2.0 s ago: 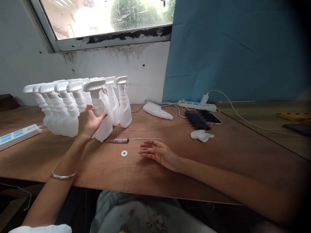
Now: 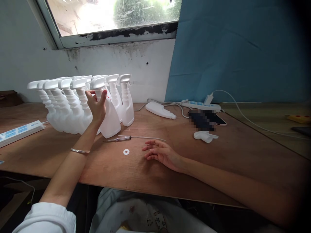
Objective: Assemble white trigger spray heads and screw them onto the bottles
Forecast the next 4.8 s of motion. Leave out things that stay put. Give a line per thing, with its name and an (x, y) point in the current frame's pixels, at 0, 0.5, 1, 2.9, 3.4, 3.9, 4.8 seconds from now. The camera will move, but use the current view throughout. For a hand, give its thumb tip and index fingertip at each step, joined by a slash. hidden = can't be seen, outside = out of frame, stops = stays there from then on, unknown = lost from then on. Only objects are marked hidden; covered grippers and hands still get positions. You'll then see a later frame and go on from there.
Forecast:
white trigger spray head: (205, 137) (205, 137) (205, 137) (205, 137) (205, 137) (187, 136) (158, 147)
left hand: (105, 91)/(98, 91) (103, 92)/(107, 97) (104, 93)/(102, 95) unknown
right hand: (151, 151)/(148, 144) (150, 151)/(148, 144) (151, 151)/(148, 144) (151, 152)/(149, 145) (181, 133)/(173, 130) (199, 140)/(192, 138) (156, 149)/(157, 147)

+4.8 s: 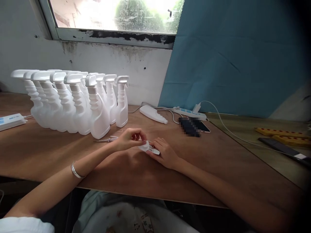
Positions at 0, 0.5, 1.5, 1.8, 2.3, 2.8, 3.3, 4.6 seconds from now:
thin white dip tube: (146, 139) (146, 139) (146, 139) (146, 139) (146, 139) hidden hidden (144, 125)
left hand: (146, 144)/(144, 142) (146, 144)/(147, 144) (146, 155)/(143, 150) (147, 153)/(143, 150) (147, 153)/(145, 151) (147, 151)/(144, 148) (147, 151)/(146, 146) (146, 150)/(145, 146)
right hand: (147, 151)/(148, 149) (149, 151)/(147, 142) (149, 156)/(146, 150) (148, 155)/(146, 149) (149, 154)/(145, 149) (149, 153)/(146, 149) (148, 155)/(151, 144) (158, 137)/(158, 140)

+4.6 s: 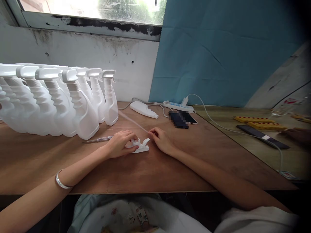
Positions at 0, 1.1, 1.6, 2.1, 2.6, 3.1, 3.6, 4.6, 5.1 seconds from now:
white trigger spray head: (140, 146) (144, 147) (144, 147) (143, 147) (142, 147) (142, 147) (146, 147) (139, 151) (139, 153)
thin white dip tube: (133, 122) (165, 102) (168, 104) (138, 120) (131, 116) (133, 120) (130, 122) (144, 128) (148, 129)
white plastic bottle body: (143, 109) (143, 109) (143, 109) (143, 109) (143, 109) (143, 109) (143, 109) (152, 100) (156, 109)
left hand: (138, 146)/(137, 142) (143, 148)/(141, 143) (144, 151)/(143, 141) (144, 151)/(142, 143) (144, 151)/(142, 144) (144, 151)/(142, 144) (143, 152)/(141, 148) (138, 140)/(137, 149) (140, 142)/(141, 149)
right hand: (149, 132)/(149, 135) (146, 138)/(148, 134) (146, 138)/(148, 135) (144, 141)/(145, 141) (143, 140)/(144, 143) (143, 143)/(143, 141) (155, 122)/(153, 121) (159, 108)/(156, 112) (155, 110)/(153, 112)

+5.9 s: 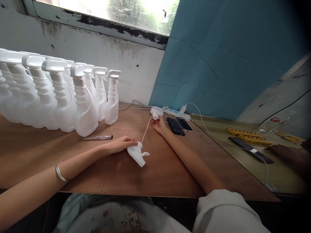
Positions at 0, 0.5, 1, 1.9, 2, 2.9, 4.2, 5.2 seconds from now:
white trigger spray head: (138, 154) (137, 156) (134, 138) (122, 139) (121, 139) (119, 140) stops
thin white dip tube: (147, 129) (147, 131) (139, 125) hidden hidden hidden hidden hidden
white plastic bottle body: (156, 112) (156, 113) (166, 108) (154, 116) (155, 116) (158, 126) (154, 123) (156, 125)
left hand: (139, 143)/(138, 149) (140, 143)/(139, 150) (133, 129)/(132, 132) (126, 125)/(128, 131) (127, 126)/(129, 129) (127, 130)/(128, 132) (124, 130)/(127, 132) (125, 131)/(127, 133)
right hand: (158, 115)/(155, 116) (155, 114)/(154, 116) (147, 121)/(148, 118) (135, 131)/(135, 131) (134, 133)/(135, 133) (166, 131)/(175, 120) (172, 129)/(171, 122) (171, 128)/(173, 127)

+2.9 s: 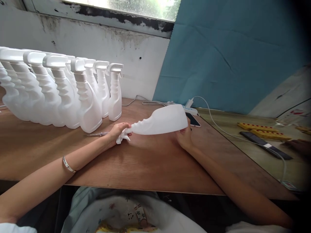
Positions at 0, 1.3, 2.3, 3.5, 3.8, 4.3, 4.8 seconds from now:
left hand: (131, 126)/(131, 127) (128, 126)/(131, 128) (128, 126)/(131, 129) (132, 125)/(131, 127) (134, 125)/(131, 127) (135, 126)/(135, 127) (139, 132)/(136, 130)
right hand: (172, 126)/(181, 114) (178, 124)/(177, 117) (177, 123)/(179, 122) (178, 125)/(182, 118) (179, 125)/(182, 119) (179, 123)/(178, 115) (181, 123)/(180, 115)

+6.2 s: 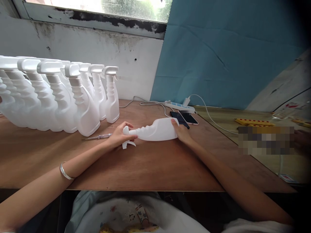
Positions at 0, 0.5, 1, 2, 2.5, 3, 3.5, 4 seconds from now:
white trigger spray head: (126, 138) (125, 132) (136, 137) (183, 82) (182, 82) (179, 81) (176, 81) (174, 81)
white plastic bottle body: (157, 130) (158, 124) (169, 132) (169, 116) (168, 115) (167, 115) (165, 114) (164, 113)
left hand: (138, 137)/(133, 129) (138, 135)/(133, 130) (136, 139)/(141, 130) (127, 138)/(126, 132) (119, 133)/(119, 133) (116, 135)/(115, 130) (119, 134)/(119, 132) (122, 135)/(121, 134)
right hand: (172, 119)/(171, 131) (166, 125)/(175, 113) (137, 141)/(131, 134) (173, 85)/(173, 88) (170, 88)/(170, 89) (169, 88)/(173, 86) (168, 87)/(178, 91) (168, 87)/(173, 88)

